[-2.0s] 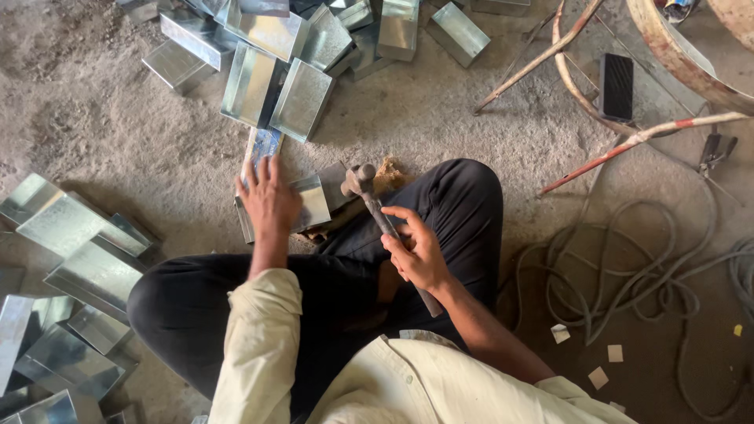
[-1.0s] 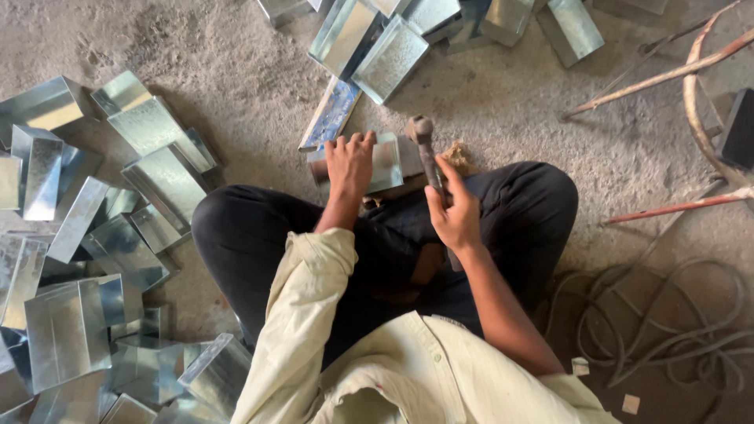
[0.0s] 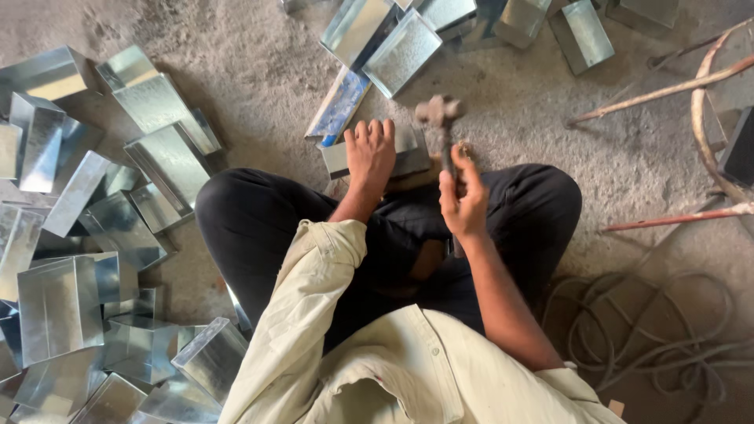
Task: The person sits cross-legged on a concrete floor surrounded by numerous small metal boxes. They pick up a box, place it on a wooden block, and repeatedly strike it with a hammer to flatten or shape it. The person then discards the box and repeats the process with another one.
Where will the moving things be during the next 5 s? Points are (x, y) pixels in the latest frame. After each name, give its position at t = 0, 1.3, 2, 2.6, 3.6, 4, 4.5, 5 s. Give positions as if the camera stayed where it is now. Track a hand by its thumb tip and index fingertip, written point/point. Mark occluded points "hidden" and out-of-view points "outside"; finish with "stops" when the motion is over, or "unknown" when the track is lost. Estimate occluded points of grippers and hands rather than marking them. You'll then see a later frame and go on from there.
ball-peen hammer: (447, 155) (413, 142) (446, 170) (441, 189) (496, 173) (468, 174) (459, 195) (418, 204)
open sheet-metal box: (371, 151) (403, 134) (377, 158) (369, 135) (377, 159) (376, 159) (403, 140) (406, 138)
left hand: (383, 136)/(383, 130) (389, 147)/(379, 125) (392, 148)/(392, 139) (402, 162)/(384, 151) (393, 132)/(375, 154) (392, 134)/(376, 156) (363, 133)/(376, 154) (370, 138)/(380, 157)
right hand: (444, 172)/(451, 147) (417, 172)/(423, 137) (442, 183)/(452, 152) (434, 195)/(450, 171) (481, 202)/(508, 173) (461, 199)/(481, 170) (458, 220)/(471, 181) (418, 221)/(421, 193)

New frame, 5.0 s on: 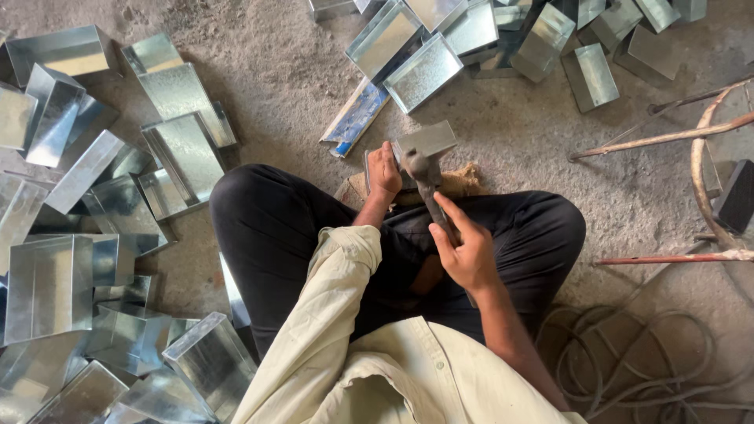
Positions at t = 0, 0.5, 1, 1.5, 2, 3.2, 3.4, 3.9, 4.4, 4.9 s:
ball-peen hammer: (436, 210) (467, 199) (443, 201) (444, 203) (450, 197) (433, 173) stops
open sheet-metal box: (422, 148) (383, 139) (388, 164) outside hidden hidden hidden hidden hidden hidden
shallow galvanized metal box: hidden hidden hidden hidden hidden (206, 238) (213, 224) (213, 224) (213, 224) hidden
open sheet-metal box: hidden hidden hidden hidden hidden hidden hidden (232, 349) (188, 251) (199, 215)
left hand: (387, 144)/(393, 164) (408, 147)/(396, 147) (372, 150)/(359, 146) (394, 1)/outside (163, 248)/(130, 238) (188, 217)/(145, 204) (200, 216)/(144, 212) (232, 354)/(217, 359) (187, 260)/(179, 258) (159, 305)/(124, 313)
right hand: (434, 226)/(440, 199) (463, 213)/(476, 186) (437, 205)/(444, 188) (440, 206)/(447, 188) (441, 203)/(453, 187) (423, 181)/(434, 162) stops

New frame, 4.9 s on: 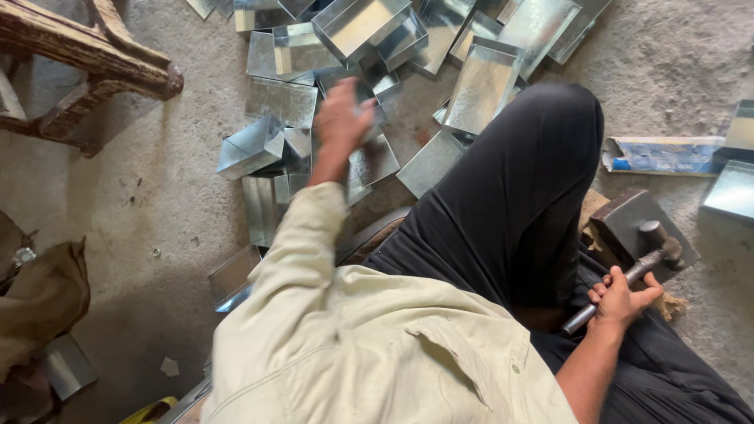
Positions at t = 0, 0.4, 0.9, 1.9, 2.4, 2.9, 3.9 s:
shiny bluish metal box: (299, 153) (315, 165) (323, 177) (544, 21) (446, 54) (427, 62) (427, 62)
left hand: (371, 104)/(351, 81) (337, 169)/(291, 139) (331, 173)/(287, 133) (488, 65)/outside (441, 22)/(429, 3) (278, 148)/(266, 144) (333, 122)/(310, 100)
right hand: (613, 268)/(642, 271) (613, 266)/(640, 269) (610, 264)/(637, 268) (603, 268)/(632, 270) (605, 264)/(636, 266) (604, 260)/(634, 263) (600, 259)/(630, 261)

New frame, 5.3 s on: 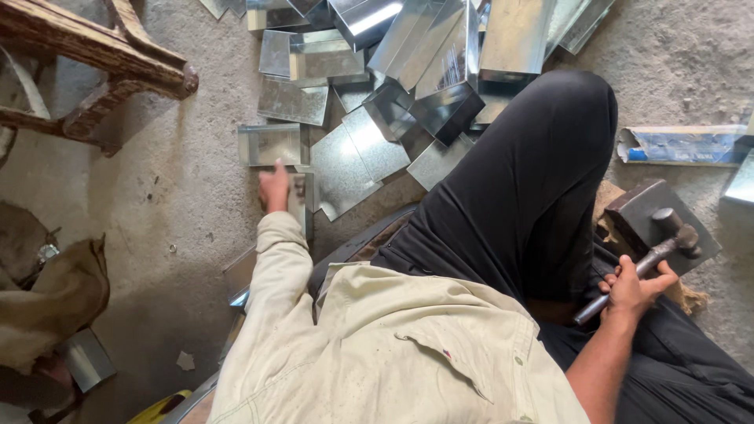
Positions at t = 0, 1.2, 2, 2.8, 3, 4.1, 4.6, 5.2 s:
ball-peen hammer: (642, 269) (628, 271) (608, 286) (641, 298) (670, 307) (751, 334) (703, 323) outside
open sheet-metal box: hidden hidden (599, 95) (653, 240) (624, 228) (659, 226) (650, 231) (702, 274)
open galvanized metal box: (271, 144) (396, 35) (437, 20) stops
left hand: (279, 158)/(267, 174) (435, 76)/(434, 53) (561, 130)/(575, 112) (682, 236)/(728, 220) (648, 219)/(672, 230) (685, 240)/(698, 236) (686, 239)/(696, 236) (668, 257)/(702, 243)
right hand: (622, 258)/(655, 260) (607, 268)/(637, 268) (607, 281)/(611, 270) (626, 288)/(659, 291) (648, 306)/(684, 311) (724, 334)/outside (688, 321)/(725, 315) outside

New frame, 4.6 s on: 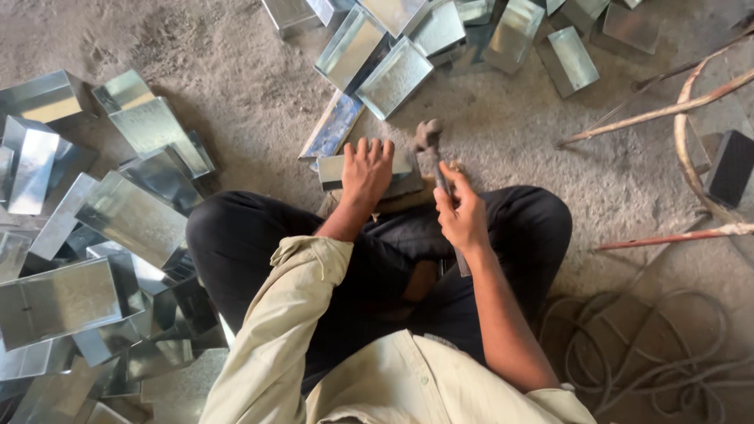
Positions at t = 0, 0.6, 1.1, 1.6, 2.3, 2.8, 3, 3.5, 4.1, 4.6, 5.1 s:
ball-peen hammer: (442, 183) (426, 166) (421, 169) (449, 161) (480, 171) (451, 182) (451, 185) (458, 196) (447, 187) (514, 186) (494, 175)
open sheet-metal box: (368, 171) (416, 150) (415, 148) (410, 149) (378, 166) (377, 167) (377, 168) (370, 157) (371, 148) (373, 167) (371, 170)
left hand: (383, 151)/(383, 144) (397, 162)/(392, 140) (399, 161)/(392, 136) (398, 153)/(397, 134) (389, 153)/(391, 143) (389, 154)/(389, 146) (388, 154)/(389, 144) (378, 141)/(380, 117) (400, 171)/(387, 164) (396, 140)/(380, 161) (391, 138)/(378, 159)
right hand: (436, 192)/(441, 165) (425, 188)/(434, 151) (424, 193)/(428, 156) (450, 191)/(462, 151) (472, 194)/(488, 165) (446, 198)/(456, 172) (447, 198)/(454, 171) (454, 210)/(467, 183) (442, 206)/(453, 183) (496, 220)/(525, 194) (486, 205)/(500, 178)

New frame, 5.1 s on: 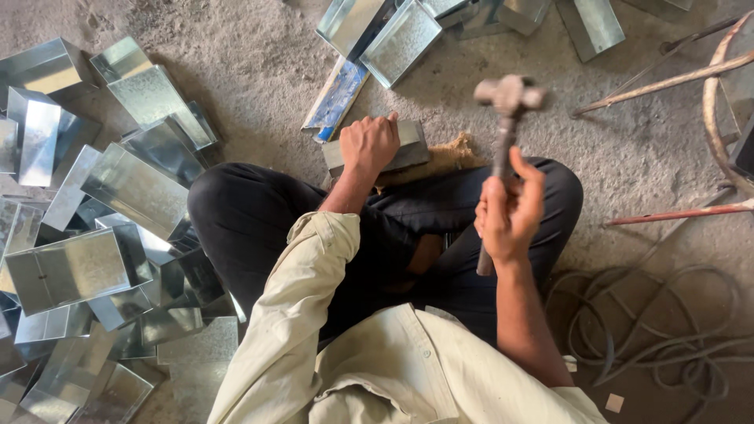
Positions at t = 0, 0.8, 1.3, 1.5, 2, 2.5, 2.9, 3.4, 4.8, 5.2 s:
ball-peen hammer: (502, 153) (499, 188) (448, 188) (471, 189) (477, 195) (439, 170) (481, 147) (440, 151) (438, 139) (478, 155)
open sheet-metal box: (373, 147) (406, 128) (405, 124) (362, 119) (366, 165) (367, 166) (369, 150) (367, 146) (405, 120) (371, 146)
left hand: (394, 113)/(382, 136) (371, 122)/(379, 136) (373, 116)/(377, 130) (390, 129)/(383, 113) (375, 144)/(390, 127) (376, 138)/(384, 121) (387, 133)/(387, 126) (386, 127)/(385, 123) (387, 123)/(381, 107) (393, 129)/(393, 120)
right hand: (492, 184)/(508, 156) (484, 227)/(532, 190) (439, 214)/(476, 173) (462, 211)/(499, 174) (471, 220)/(497, 184) (434, 184)/(442, 155) (471, 180)/(490, 145) (435, 159)/(439, 127) (438, 164)/(448, 124) (477, 180)/(494, 145)

